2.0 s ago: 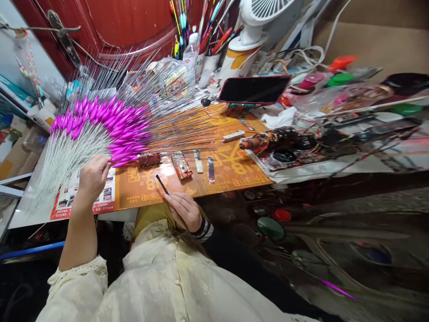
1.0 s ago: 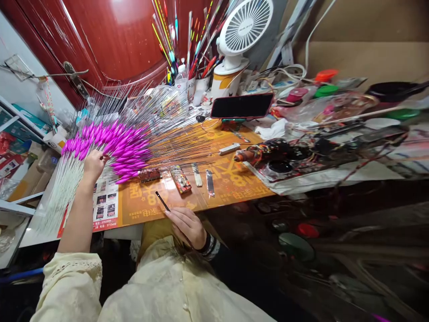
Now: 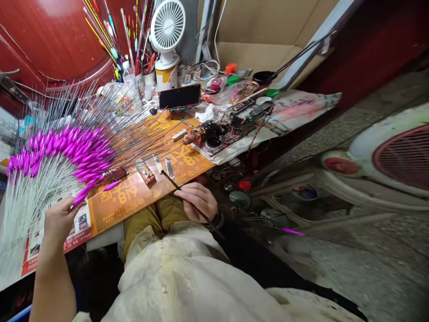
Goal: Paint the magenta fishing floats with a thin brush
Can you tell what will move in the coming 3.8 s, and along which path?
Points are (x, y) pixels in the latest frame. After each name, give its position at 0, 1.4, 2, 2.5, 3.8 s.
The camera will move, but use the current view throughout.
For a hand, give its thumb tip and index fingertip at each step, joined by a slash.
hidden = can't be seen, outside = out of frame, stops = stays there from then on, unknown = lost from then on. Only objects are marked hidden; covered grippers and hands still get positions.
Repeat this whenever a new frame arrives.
thin black paintbrush: (178, 189) (178, 155) (159, 191) (135, 203) (136, 201)
bunch of magenta fishing floats: (86, 191) (87, 194) (96, 194) stops
left hand: (82, 200)/(82, 204) (84, 204)/(85, 207) (91, 205)/(91, 208) stops
right hand: (184, 201)/(177, 193) (174, 162)/(173, 144) (163, 203)/(155, 194) (144, 211)/(132, 205) (142, 210)/(131, 203)

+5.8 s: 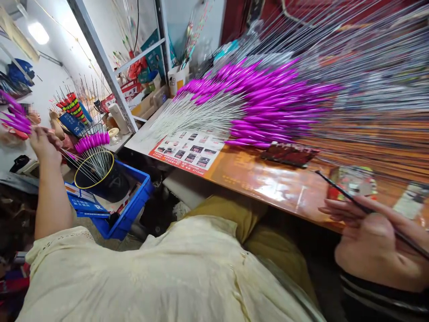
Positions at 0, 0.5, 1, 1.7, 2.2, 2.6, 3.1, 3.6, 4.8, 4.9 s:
thin black paintbrush: hidden (383, 212) (386, 205) (385, 200) (384, 195) (401, 199) outside outside outside outside
single magenta fishing float: hidden hidden hidden hidden hidden hidden (246, 121) (301, 134) (270, 143) (270, 143)

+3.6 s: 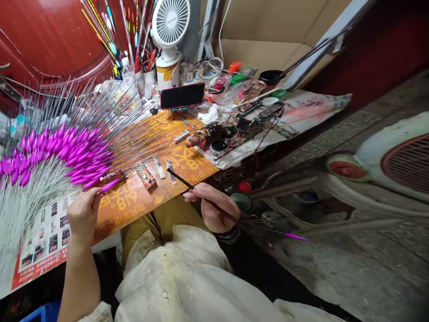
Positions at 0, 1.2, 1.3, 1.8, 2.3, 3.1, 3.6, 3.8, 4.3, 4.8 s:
thin black paintbrush: (191, 188) (180, 159) (180, 159) (182, 158) (140, 205) (136, 209) (136, 209) (136, 209) (137, 208) (139, 214)
single magenta fishing float: (110, 185) (107, 195) (107, 195) (111, 194) (114, 197) (114, 199) (114, 198) (114, 198) (114, 198) (86, 187)
left hand: (101, 193)/(101, 190) (98, 203)/(100, 199) (98, 203)/(100, 198) (102, 203)/(104, 200) (104, 205)/(107, 203) (105, 206)/(108, 205) (105, 206)/(108, 204) (105, 206)/(108, 205) (105, 206)/(108, 205) (72, 192)/(75, 189)
right hand: (201, 203)/(194, 193) (174, 168)/(176, 148) (174, 168)/(176, 148) (176, 168)/(178, 149) (150, 219)/(139, 210) (145, 220)/(132, 213) (145, 219)/(131, 213) (145, 218)/(131, 213) (144, 219)/(133, 211) (148, 223)/(137, 218)

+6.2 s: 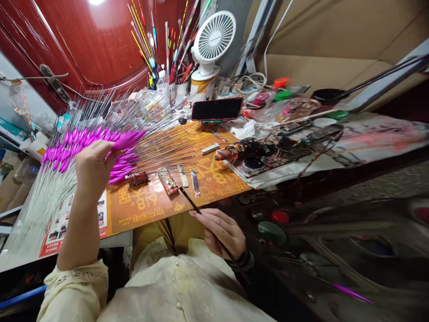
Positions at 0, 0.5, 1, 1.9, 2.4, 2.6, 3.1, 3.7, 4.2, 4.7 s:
thin black paintbrush: (200, 214) (219, 210) (211, 176) (214, 164) (172, 204) (159, 209) (157, 209) (158, 209) (160, 212) (159, 215)
small bunch of magenta fishing floats: (127, 140) (127, 188) (123, 192) (127, 190) (132, 192) (132, 193) (132, 194) (133, 194) (130, 193) (98, 155)
left hand: (119, 149)/(119, 150) (123, 192)/(121, 196) (119, 195)/(119, 198) (122, 194)/(122, 194) (125, 197)/(126, 199) (125, 199)/(127, 200) (124, 199)/(127, 200) (126, 199)/(127, 201) (122, 197)/(123, 200) (93, 163)/(96, 165)
right hand: (207, 230)/(198, 217) (224, 226)/(217, 215) (211, 184)/(203, 171) (206, 174)/(209, 154) (180, 218)/(173, 208) (165, 221)/(157, 212) (164, 220)/(153, 211) (163, 219)/(154, 210) (165, 222)/(157, 214) (166, 225)/(158, 217)

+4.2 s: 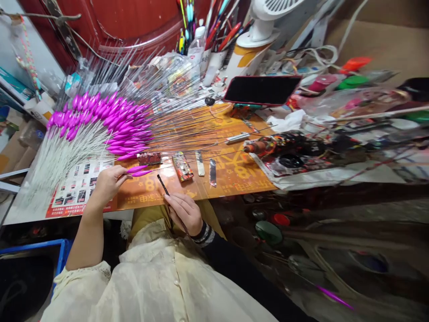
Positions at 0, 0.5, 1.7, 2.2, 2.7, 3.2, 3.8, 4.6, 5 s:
thin black paintbrush: (168, 194) (166, 198) (198, 204) (239, 195) (238, 154) (238, 153) (236, 150) (228, 176) (166, 192)
small bunch of magenta fishing floats: (137, 171) (106, 124) hidden hidden hidden hidden hidden hidden hidden
small bunch of magenta fishing floats: hidden hidden (148, 136) (140, 162) (129, 166) (130, 165) (129, 165) (133, 170) (135, 172)
left hand: (128, 174)/(129, 178) (99, 133)/(102, 137) (138, 139)/(135, 140) (136, 165)/(132, 169) (126, 170)/(125, 171) (125, 170)/(125, 170) (124, 172)/(123, 171) (127, 175)/(127, 177) (128, 177)/(129, 180)
right hand: (171, 205)/(166, 196) (171, 208)/(166, 200) (202, 218)/(197, 207) (240, 212)/(238, 200) (229, 165)/(230, 146) (226, 163)/(239, 140) (221, 162)/(236, 137) (220, 190)/(223, 174) (169, 205)/(162, 195)

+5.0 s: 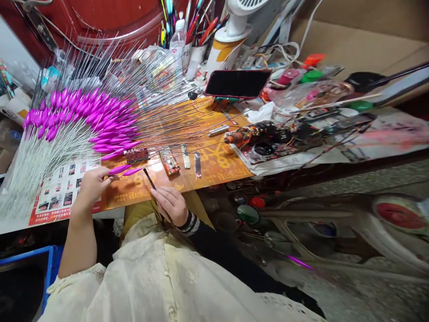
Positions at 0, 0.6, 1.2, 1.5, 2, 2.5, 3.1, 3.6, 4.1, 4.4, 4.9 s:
thin black paintbrush: (154, 188) (153, 188) (153, 188) (153, 187) (153, 186) (155, 189) (149, 187) (156, 181) (214, 198) (225, 181) (220, 145)
left hand: (116, 176)/(117, 179) (116, 176)/(117, 179) (117, 176)/(117, 179) (117, 176)/(117, 179) (117, 175)/(117, 178) (109, 172)/(113, 175) (117, 142)/(116, 146) unknown
right hand: (158, 200)/(151, 191) (158, 199)/(148, 190) (158, 199)/(150, 190) (158, 198)/(149, 189) (158, 197)/(150, 188) (159, 200)/(153, 190) (152, 200)/(144, 193) (163, 195)/(156, 193) (219, 215)/(215, 202) (223, 194)/(223, 183) (213, 155)/(216, 136)

